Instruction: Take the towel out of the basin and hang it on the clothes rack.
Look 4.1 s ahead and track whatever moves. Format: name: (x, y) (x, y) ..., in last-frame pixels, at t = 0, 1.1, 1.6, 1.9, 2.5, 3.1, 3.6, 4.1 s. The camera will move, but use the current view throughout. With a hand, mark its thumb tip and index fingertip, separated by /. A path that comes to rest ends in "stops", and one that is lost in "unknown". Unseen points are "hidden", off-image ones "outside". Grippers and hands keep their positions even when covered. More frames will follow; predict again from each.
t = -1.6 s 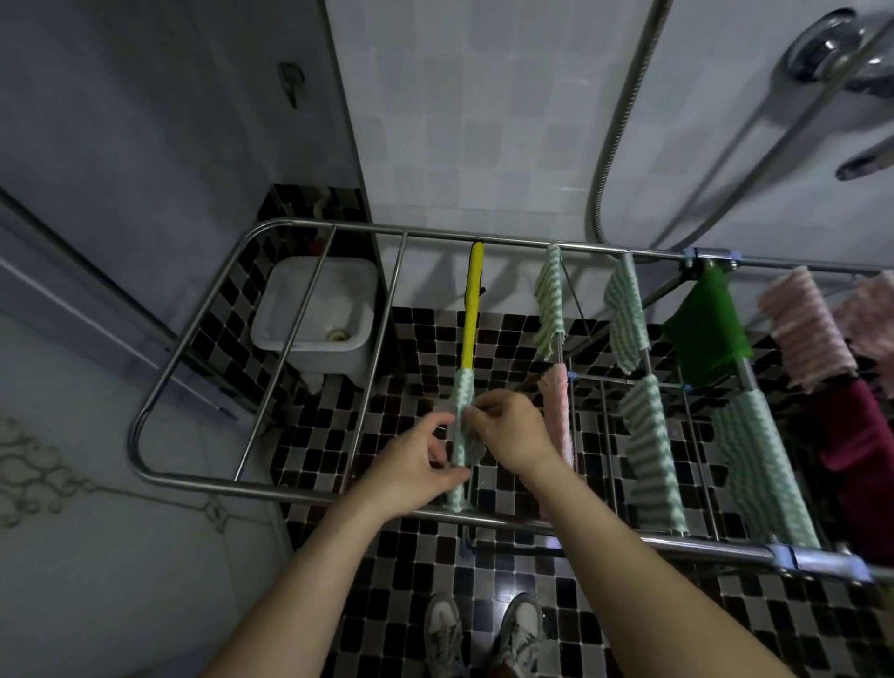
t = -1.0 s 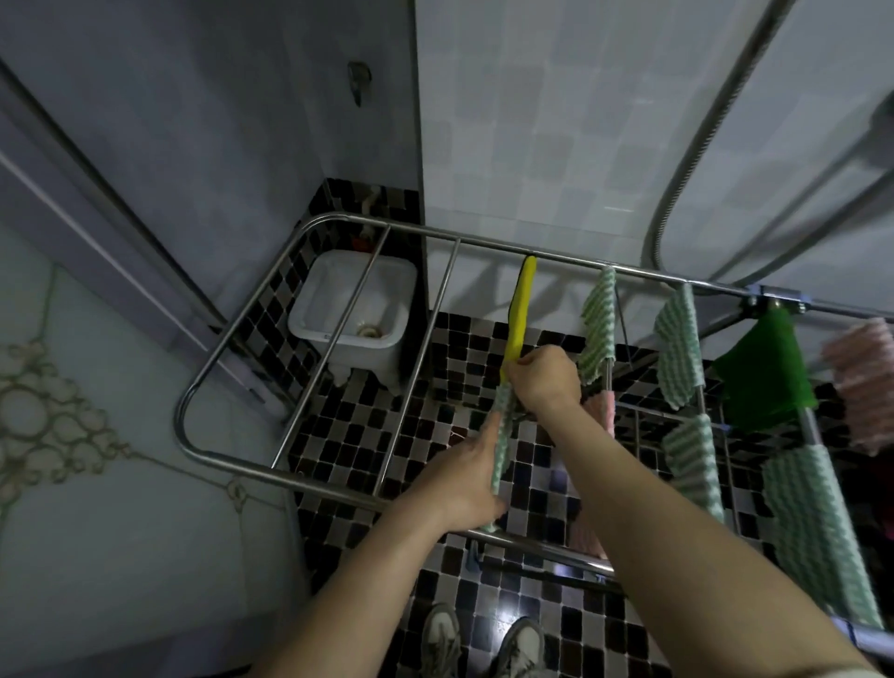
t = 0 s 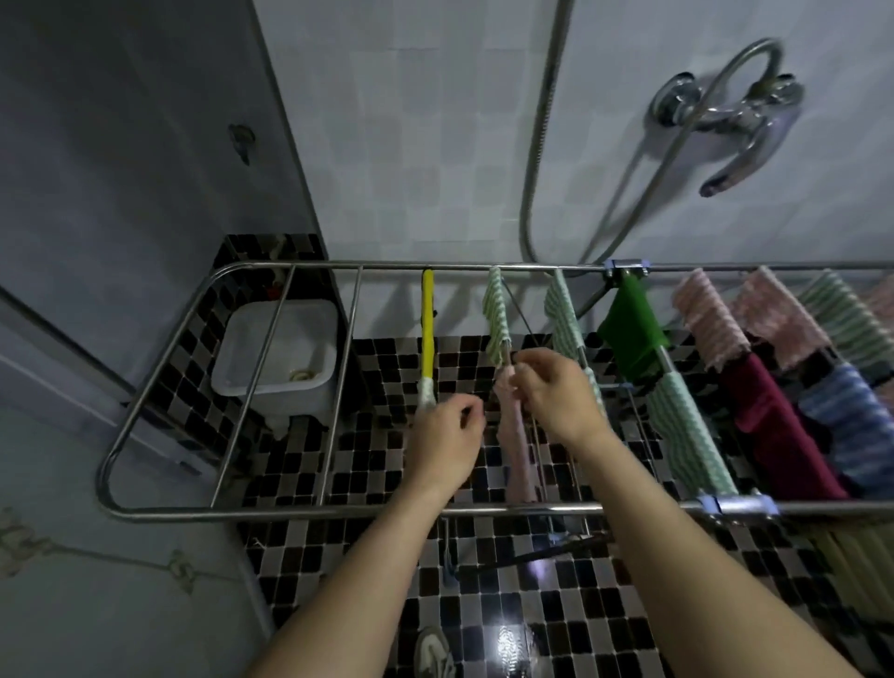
left hand: (478, 404)/(484, 399) outside outside outside outside unknown
right hand: (518, 366)/(510, 360) outside unknown

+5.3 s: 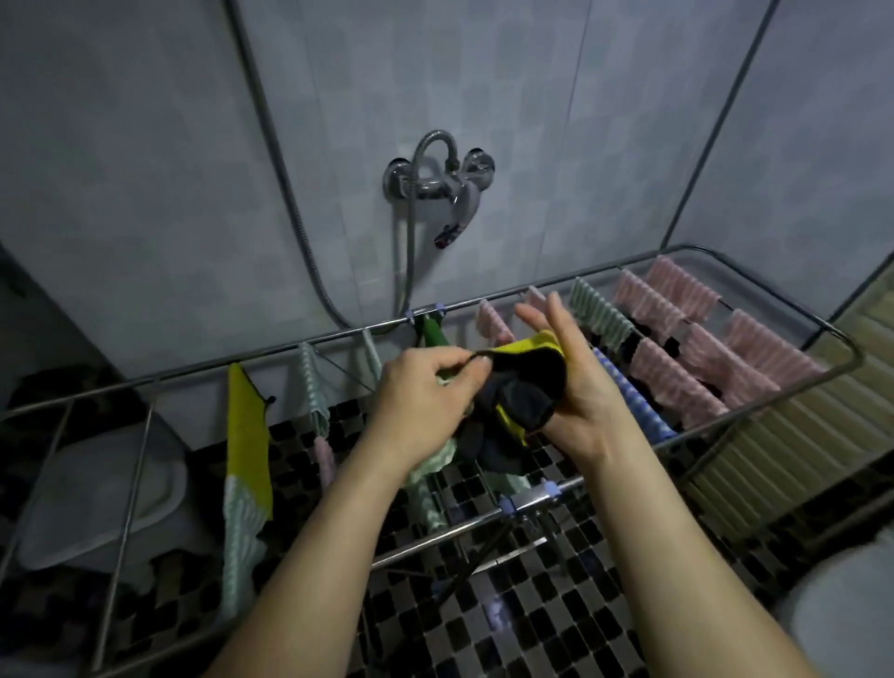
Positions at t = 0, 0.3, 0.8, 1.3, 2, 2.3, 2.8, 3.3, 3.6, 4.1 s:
yellow and dark gray towel: (514, 396) (446, 378) (256, 460) (75, 433) (25, 354) (67, 376) (56, 397) (83, 403) (175, 420) (139, 433)
green and white striped towel: (433, 461) (396, 479) (144, 514) outside outside outside outside (54, 525) (109, 513) (117, 524)
left hand: (489, 355)/(482, 382) (416, 318)/(402, 351) (241, 338)/(188, 394) outside outside outside outside (98, 396)/(108, 411) (215, 439)/(215, 438) (138, 464)/(123, 479)
right hand: (535, 295)/(504, 309) (478, 392)/(461, 346) (299, 393)/(279, 378) (147, 344)/(129, 352) (91, 274)/(69, 280) (151, 369)/(158, 388) (108, 328)/(90, 336) (144, 330)/(129, 333) (215, 362)/(209, 375) (153, 396)/(176, 406)

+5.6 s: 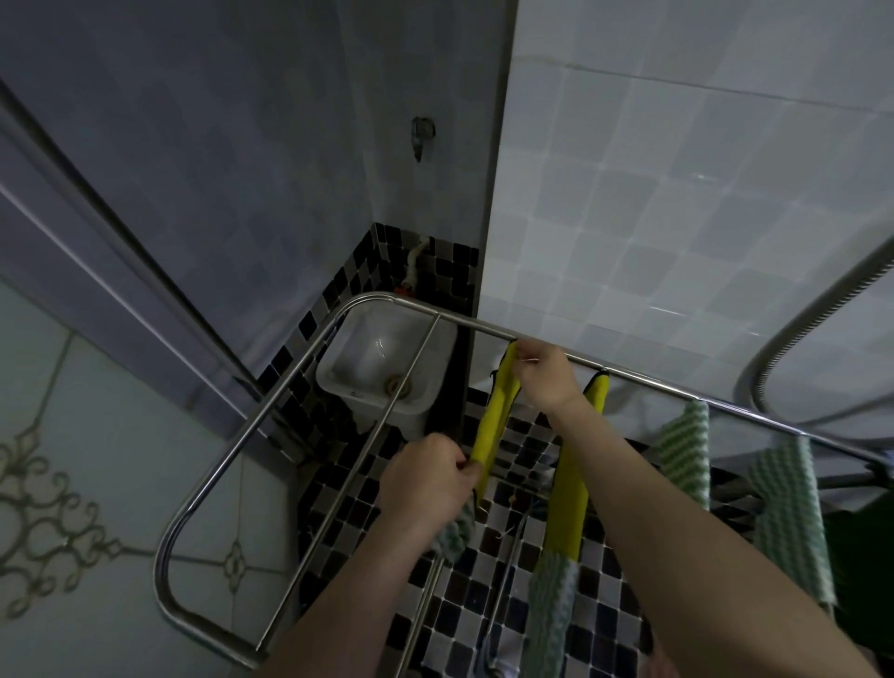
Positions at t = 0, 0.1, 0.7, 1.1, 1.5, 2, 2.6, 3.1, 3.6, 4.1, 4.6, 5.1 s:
green and white striped towel: (455, 531) (450, 532) (437, 516) (459, 551) (424, 665) outside outside (420, 602) (424, 609) (432, 605) outside outside
left hand: (482, 456)/(459, 489) (483, 456)/(470, 481) (462, 436)/(465, 373) (460, 439)/(468, 437) (403, 439)/(413, 455) (435, 610)/(422, 591) (371, 620)/(409, 542) (383, 581)/(402, 489) (436, 640)/(446, 536) (433, 632)/(443, 556) (467, 666)/(466, 602) outside
right hand: (524, 368)/(510, 360) (511, 373)/(502, 357) (467, 486)/(449, 455) (536, 501)/(524, 509) (575, 595)/(566, 588) (578, 546)/(578, 547) (527, 584)/(521, 594) (499, 548)/(513, 536) (444, 547)/(443, 545) (527, 612)/(544, 574) outside outside

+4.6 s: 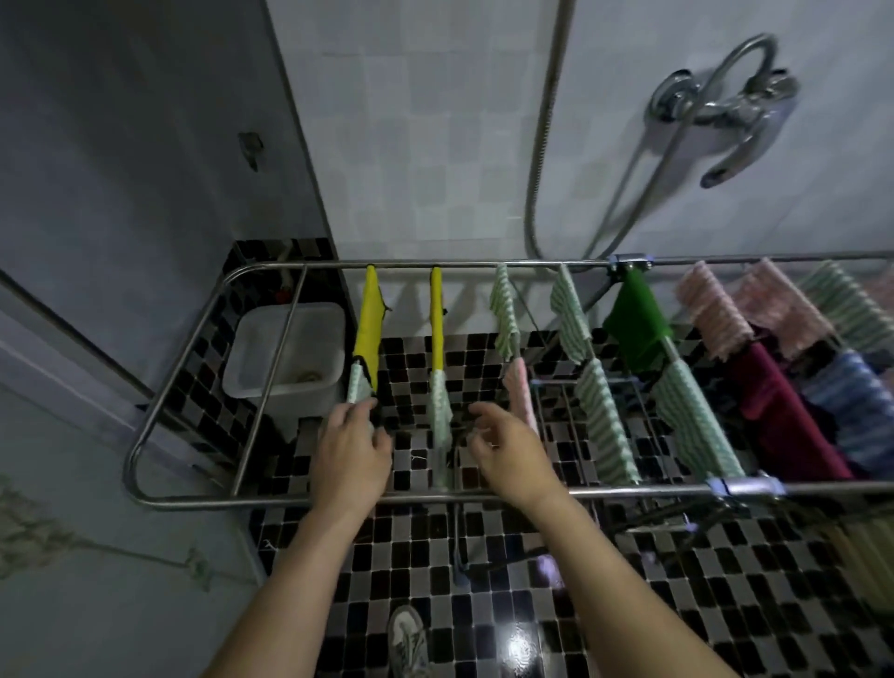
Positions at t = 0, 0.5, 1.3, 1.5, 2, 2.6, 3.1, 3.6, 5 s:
left hand: (380, 424)/(371, 398) (672, 477)/(713, 494) outside outside outside outside unknown
right hand: (469, 435)/(467, 406) (786, 505)/(760, 501) outside unknown

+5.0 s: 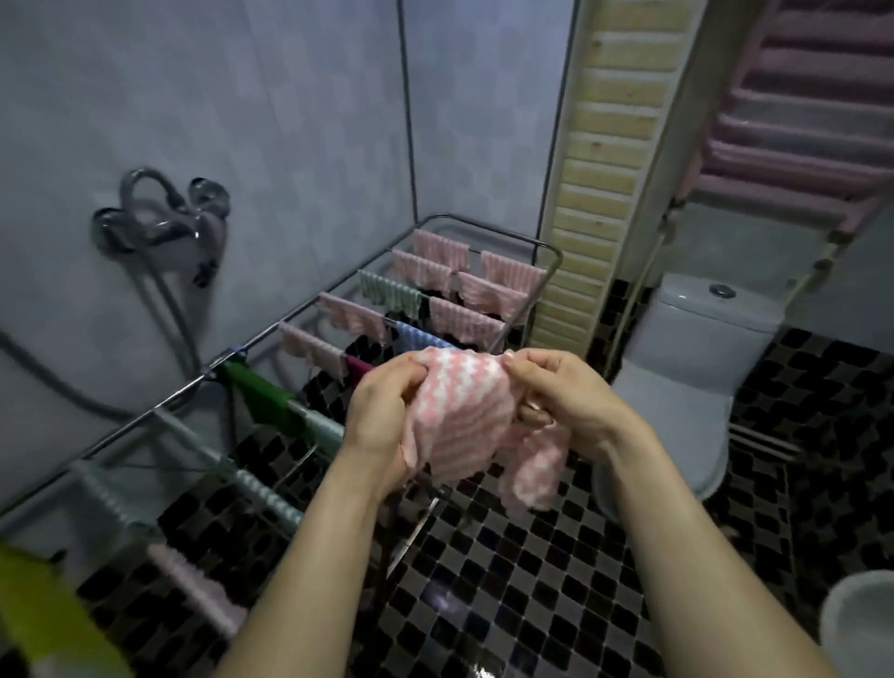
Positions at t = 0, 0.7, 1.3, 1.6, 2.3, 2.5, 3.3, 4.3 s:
pink and white striped towel: (458, 410) (256, 383) (22, 607) outside outside outside outside outside
pink and white striped towel: (536, 466) (365, 433) (143, 571) outside outside outside outside outside
left hand: (433, 374)/(463, 364) (246, 379)/(235, 343) outside outside outside outside outside outside
right hand: (498, 360)/(502, 386) (256, 385)/(250, 340) outside outside outside outside outside outside

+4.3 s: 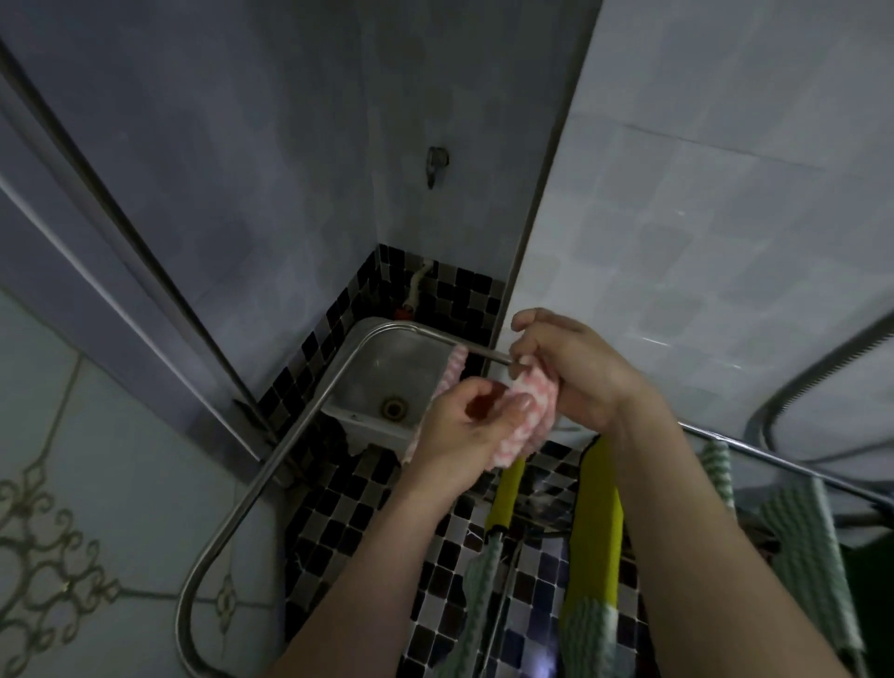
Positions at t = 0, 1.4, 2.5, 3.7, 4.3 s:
pink and white striped towel: (525, 412) (414, 550) (367, 558) (377, 549) (352, 599)
left hand: (529, 397)/(521, 399) (345, 534)/(400, 541) (351, 613)/(358, 580) (374, 574)/(381, 493) outside/(480, 625)
right hand: (512, 351)/(508, 330) (475, 464)/(487, 450) (386, 497)/(393, 531) (510, 518)/(503, 511) outside/(599, 658)

